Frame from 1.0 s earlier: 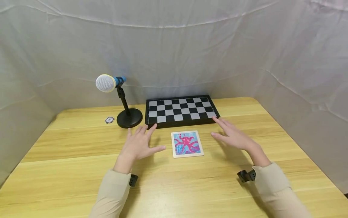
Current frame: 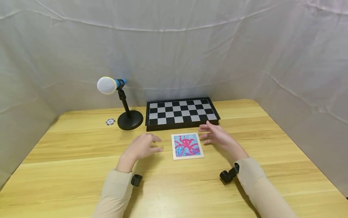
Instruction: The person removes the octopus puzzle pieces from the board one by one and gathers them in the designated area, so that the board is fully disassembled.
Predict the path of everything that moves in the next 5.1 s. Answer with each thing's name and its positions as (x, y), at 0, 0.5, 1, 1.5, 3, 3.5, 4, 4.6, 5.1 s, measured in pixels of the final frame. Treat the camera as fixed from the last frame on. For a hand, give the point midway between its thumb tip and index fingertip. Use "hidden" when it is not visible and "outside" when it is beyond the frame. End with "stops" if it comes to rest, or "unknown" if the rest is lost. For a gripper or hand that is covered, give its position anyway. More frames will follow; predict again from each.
left hand: (163, 145) (165, 145) (167, 144) (172, 140) (177, 140) (177, 140) (177, 139) (176, 136) (177, 134)
right hand: (204, 125) (199, 132) (197, 136) (196, 137) (193, 139) stops

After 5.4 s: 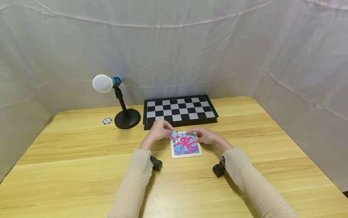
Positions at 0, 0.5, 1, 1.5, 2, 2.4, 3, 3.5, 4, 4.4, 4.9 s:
light blue corner puzzle piece: (175, 134) (164, 135) (153, 134) (146, 136) (142, 138) stops
left hand: (174, 131) (164, 132) (153, 131) (144, 133) (141, 135) (139, 135) (145, 129) (155, 128) (167, 127) (174, 129) (178, 134)

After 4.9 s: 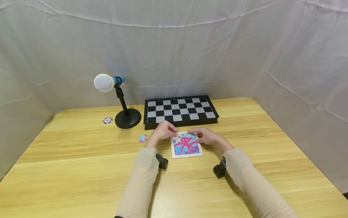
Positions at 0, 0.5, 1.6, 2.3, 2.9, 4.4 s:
blue puzzle piece with pink octopus head: (184, 136) (184, 136) (184, 135) (184, 135) (184, 134) (160, 134)
left hand: (179, 134) (179, 138) (179, 137) (179, 137) (179, 136) (155, 135)

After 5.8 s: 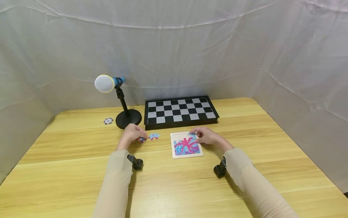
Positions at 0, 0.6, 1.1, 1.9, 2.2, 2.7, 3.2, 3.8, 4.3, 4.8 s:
left hand: (148, 135) (153, 132) (163, 131) (181, 132) (184, 134) (188, 138) (189, 139) (190, 137) (191, 136) (186, 134)

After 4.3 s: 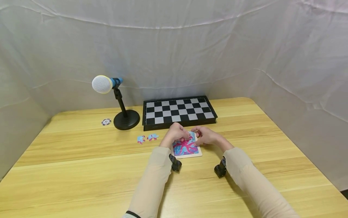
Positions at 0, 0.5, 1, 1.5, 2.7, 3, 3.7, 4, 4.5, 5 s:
blue corner puzzle piece with pink tentacle: (191, 135) (186, 134) (178, 132) (170, 132) (165, 135) (165, 135) (166, 136) (166, 136) hidden hidden
left hand: (190, 136) (185, 134) (178, 133) (169, 132) (163, 136) (163, 136) (164, 132) (169, 133) (174, 137) (175, 143)

